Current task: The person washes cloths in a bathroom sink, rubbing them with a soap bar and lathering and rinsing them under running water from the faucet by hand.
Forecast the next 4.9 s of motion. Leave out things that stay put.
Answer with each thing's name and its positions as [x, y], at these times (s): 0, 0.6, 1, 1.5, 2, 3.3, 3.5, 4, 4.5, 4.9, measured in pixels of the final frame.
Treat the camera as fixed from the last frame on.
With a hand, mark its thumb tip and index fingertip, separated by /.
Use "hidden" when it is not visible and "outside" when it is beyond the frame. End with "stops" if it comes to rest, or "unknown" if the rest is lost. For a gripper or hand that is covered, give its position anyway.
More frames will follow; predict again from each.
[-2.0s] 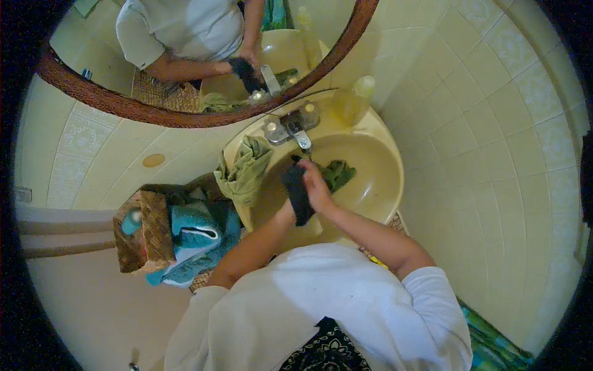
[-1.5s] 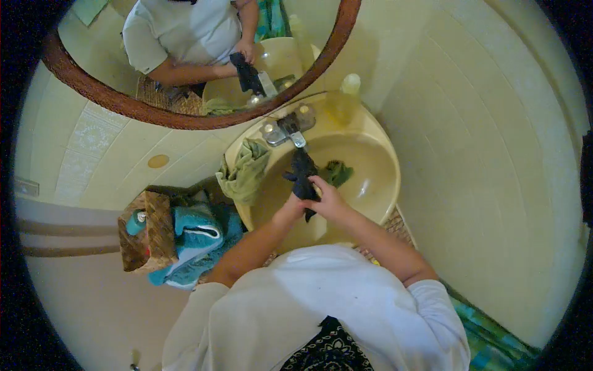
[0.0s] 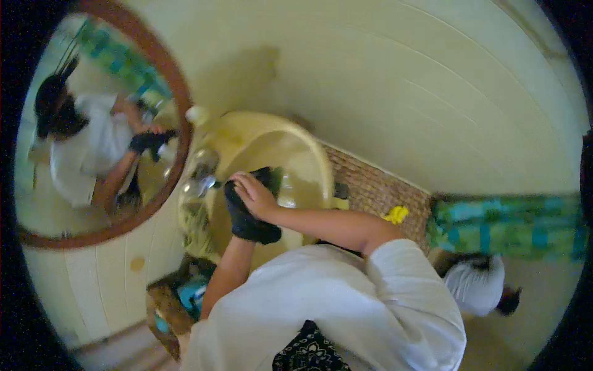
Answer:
black cloth: [246, 219] [226, 232] [238, 220] [239, 230] [244, 245] [250, 207] [240, 215] [251, 214] [238, 227] [239, 210]
beige soap bar: hidden [229, 191] [251, 184] [221, 201] [192, 217] [191, 212] stops
left hand: [241, 184]/[249, 180] [228, 210]/[225, 196] [250, 205]/[243, 197] [249, 210]/[246, 203] [256, 230]/[247, 216] [237, 205]/[249, 200] [222, 206]/[238, 198] [231, 203]/[244, 205] [230, 209]/[237, 208] [211, 209]/[225, 204]
right hand: [238, 189]/[236, 180] [222, 195]/[217, 185] [235, 194]/[234, 185] [231, 209]/[229, 201] [184, 229]/[177, 214] [249, 159]/[250, 163] [234, 198]/[238, 202] [249, 196]/[252, 191] [222, 224]/[227, 221] [256, 198]/[261, 193]

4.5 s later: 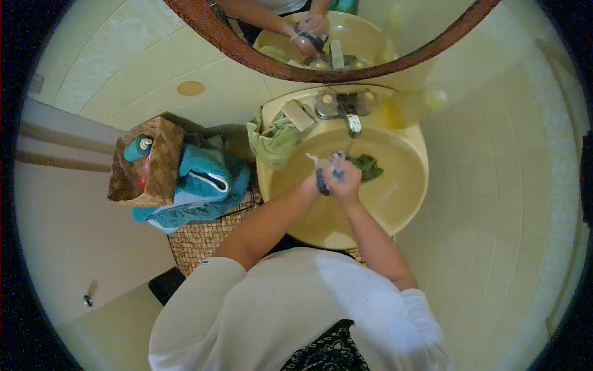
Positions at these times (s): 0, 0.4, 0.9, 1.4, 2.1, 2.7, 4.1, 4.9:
black cloth: [328, 179] [340, 167] [345, 166] [338, 172] [347, 167] [348, 165] [338, 177] [339, 163]
left hand: [331, 156]/[339, 163] [332, 144]/[344, 154] [339, 153]/[350, 158] [342, 153]/[352, 160] [346, 149]/[354, 155] [347, 158]/[354, 159] [342, 161]/[348, 165] [329, 152]/[337, 158]
right hand: [328, 166]/[333, 168] [357, 174]/[361, 173] [338, 161]/[344, 156] [349, 185]/[345, 181] [347, 143]/[351, 144] [360, 164]/[364, 150] [332, 178]/[340, 169] [347, 139]/[351, 137]

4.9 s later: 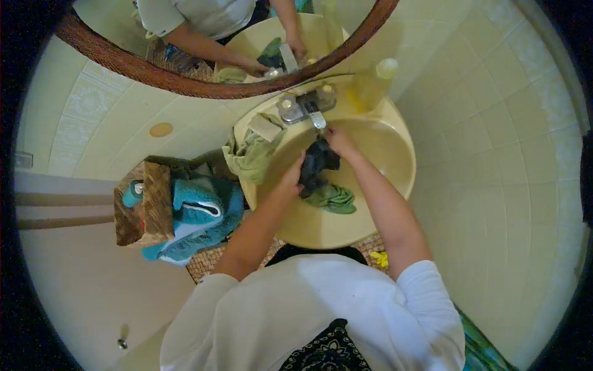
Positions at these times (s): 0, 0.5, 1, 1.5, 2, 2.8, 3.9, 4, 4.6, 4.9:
black cloth: [318, 162] [324, 159] [314, 153] [324, 156] [320, 160] [326, 161] [316, 158] [315, 159] [311, 149] [326, 159]
left hand: [305, 154]/[316, 158] [306, 152]/[318, 153] [308, 145]/[320, 148] [313, 142]/[324, 145] [308, 143]/[317, 149] [317, 146]/[316, 147] [308, 143]/[322, 146] [311, 148]/[320, 150] [315, 155]/[313, 156] [307, 153]/[312, 162]
right hand: [319, 136]/[324, 134] [296, 166]/[304, 165] [313, 153]/[319, 144] [332, 135]/[333, 139] [314, 135]/[318, 138] [329, 157]/[331, 153] [309, 154]/[315, 152] [303, 157]/[310, 157] [318, 139]/[323, 138] [323, 136]/[325, 133]

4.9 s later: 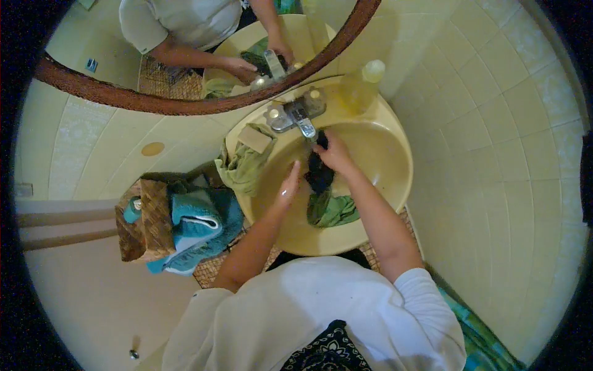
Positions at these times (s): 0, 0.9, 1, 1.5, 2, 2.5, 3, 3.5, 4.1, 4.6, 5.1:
black cloth: [319, 167] [311, 158] [313, 165] [309, 159] [298, 178] [315, 163] [317, 172] [312, 172] [313, 173] [319, 168] [303, 171]
left hand: [298, 162]/[305, 169] [317, 158]/[310, 150] [316, 163]/[307, 149] [297, 152]/[302, 152] [297, 157]/[308, 155] [309, 141]/[307, 151] [304, 158]/[303, 159] [305, 147]/[302, 149] [309, 152]/[308, 144] [310, 162]/[307, 143] [303, 163]/[316, 154]
right hand: [314, 143]/[316, 139] [311, 151]/[313, 148] [308, 153]/[310, 149] [311, 172]/[313, 153] [304, 181]/[294, 173] [318, 153]/[315, 149] [322, 174]/[313, 154] [312, 162]/[312, 151] [316, 173]/[313, 159] [323, 158]/[323, 149] [293, 204]/[288, 190]

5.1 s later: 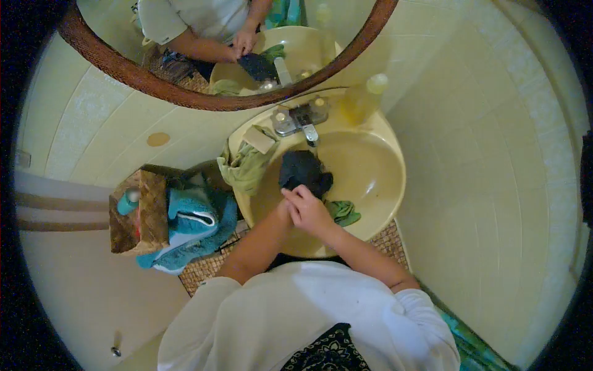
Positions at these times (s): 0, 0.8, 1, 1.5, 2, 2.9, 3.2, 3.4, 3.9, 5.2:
black cloth: [304, 173] [304, 182] [311, 177] [321, 161] [307, 166] [322, 161] [321, 169] [317, 183] [315, 180] [391, 119]
left hand: [304, 166]/[316, 158] [329, 175]/[333, 169] [303, 171]/[312, 170] [303, 151]/[313, 154] [300, 151]/[316, 153] [328, 157]/[318, 150] [322, 155]/[315, 151] [312, 164]/[312, 164] [311, 163]/[313, 163] [325, 211]/[323, 196]
right hand: [294, 202]/[290, 189] [319, 164]/[324, 155] [330, 146]/[333, 143] [335, 148]/[337, 148] [310, 148]/[311, 147] [317, 178]/[315, 153] [328, 161]/[327, 146] [316, 149]/[311, 150] [372, 140]/[376, 140] [377, 131]/[387, 123]

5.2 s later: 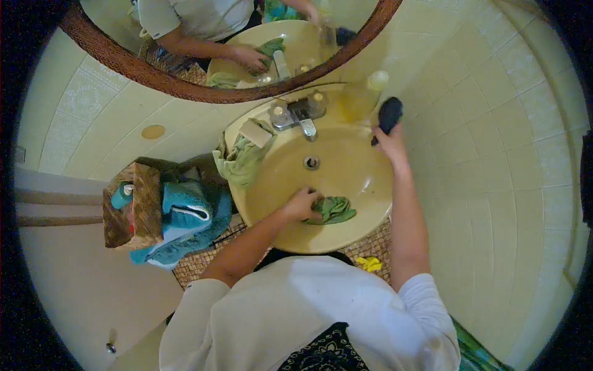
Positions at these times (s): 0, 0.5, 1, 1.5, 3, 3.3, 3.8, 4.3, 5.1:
black cloth: [389, 116] [373, 122] stops
small dark green cloth: [331, 210] [312, 184] [307, 162] [301, 190] [317, 168] [310, 178] [306, 164] [304, 171] [299, 164]
beige soap bar: [255, 133] [255, 133] [255, 133] [251, 133] [345, 152] [343, 136] [319, 169] [330, 164] [296, 214]
left hand: [321, 207]/[319, 191] [307, 165]/[309, 163] [307, 167]/[304, 162] [312, 175]/[313, 164] [305, 162]/[306, 161] [302, 168]/[314, 171] [304, 155]/[318, 157] [303, 171]/[313, 168] [301, 162]/[312, 158]
right hand: [375, 128]/[385, 120] [348, 152]/[372, 132] [316, 136]/[321, 134] [254, 146]/[255, 130] [333, 156]/[335, 143] [329, 143]/[335, 133] [304, 175]/[320, 160] [320, 171]/[329, 155] [294, 214]/[285, 199]

